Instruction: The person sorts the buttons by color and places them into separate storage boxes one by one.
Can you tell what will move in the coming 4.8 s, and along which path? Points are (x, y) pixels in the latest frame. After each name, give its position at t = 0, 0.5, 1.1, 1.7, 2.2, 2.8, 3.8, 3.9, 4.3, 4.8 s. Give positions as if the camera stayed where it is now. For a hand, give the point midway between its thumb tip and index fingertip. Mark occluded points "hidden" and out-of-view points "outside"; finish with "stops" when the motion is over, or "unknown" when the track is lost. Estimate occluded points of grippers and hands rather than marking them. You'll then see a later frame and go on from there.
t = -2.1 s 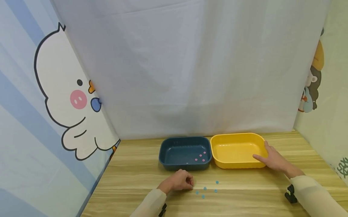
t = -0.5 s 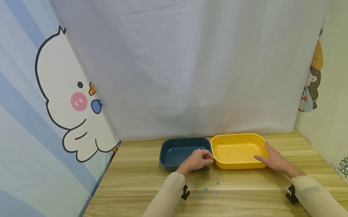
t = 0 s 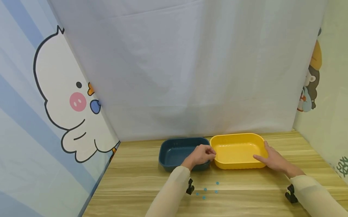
left hand: (211, 153) (214, 150) (215, 149) (214, 148) (214, 147) (215, 153) (196, 185) (195, 186) (195, 188) (194, 189)

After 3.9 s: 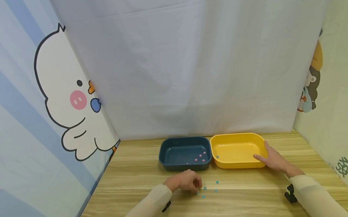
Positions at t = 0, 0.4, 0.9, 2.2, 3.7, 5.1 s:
small blue button: (197, 193) (197, 193) (198, 193) (198, 192) (204, 179) (212, 161)
left hand: (195, 185) (195, 187) (194, 188) (194, 187) (199, 175) (209, 158)

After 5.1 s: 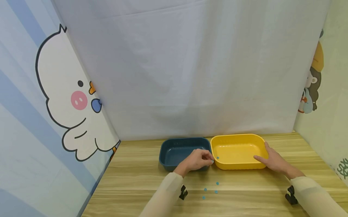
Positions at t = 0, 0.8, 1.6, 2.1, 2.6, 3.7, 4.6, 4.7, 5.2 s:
small blue button: (213, 162) (219, 156) (225, 154) (226, 153) (225, 153) (227, 153) (227, 160) stops
left hand: (209, 158) (215, 154) (221, 152) (222, 151) (222, 150) (223, 150) (220, 152) (218, 154) (206, 176)

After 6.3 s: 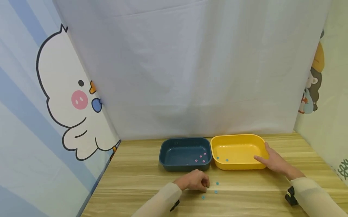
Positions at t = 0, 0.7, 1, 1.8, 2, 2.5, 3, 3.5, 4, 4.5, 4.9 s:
small blue button: (206, 189) (206, 188) (206, 189) (209, 183) (210, 182) (211, 177) (212, 172) (214, 168) (218, 162) (219, 156) (220, 152)
left hand: (203, 184) (202, 185) (202, 185) (205, 179) (206, 179) (207, 173) (209, 168) (211, 164) (214, 158) (215, 153) (216, 150)

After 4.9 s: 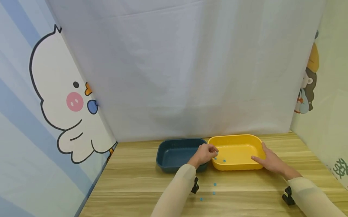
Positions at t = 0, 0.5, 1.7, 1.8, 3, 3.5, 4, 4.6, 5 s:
left hand: (213, 150) (213, 148) (212, 145) (212, 144) (210, 159) (203, 181) (198, 193) stops

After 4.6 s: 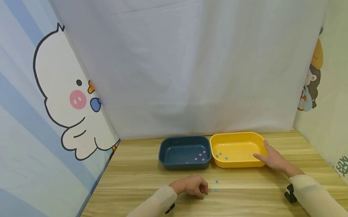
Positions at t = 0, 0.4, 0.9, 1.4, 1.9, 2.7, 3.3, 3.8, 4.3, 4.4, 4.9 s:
small blue button: (204, 195) (204, 195) (205, 194) (209, 182) (214, 171) (226, 155) (230, 152) (229, 151) (231, 151) (232, 152) (232, 156)
left hand: (201, 191) (200, 190) (200, 189) (205, 178) (211, 166) (223, 152) (226, 149) (226, 149) (227, 148) (227, 148) (224, 146)

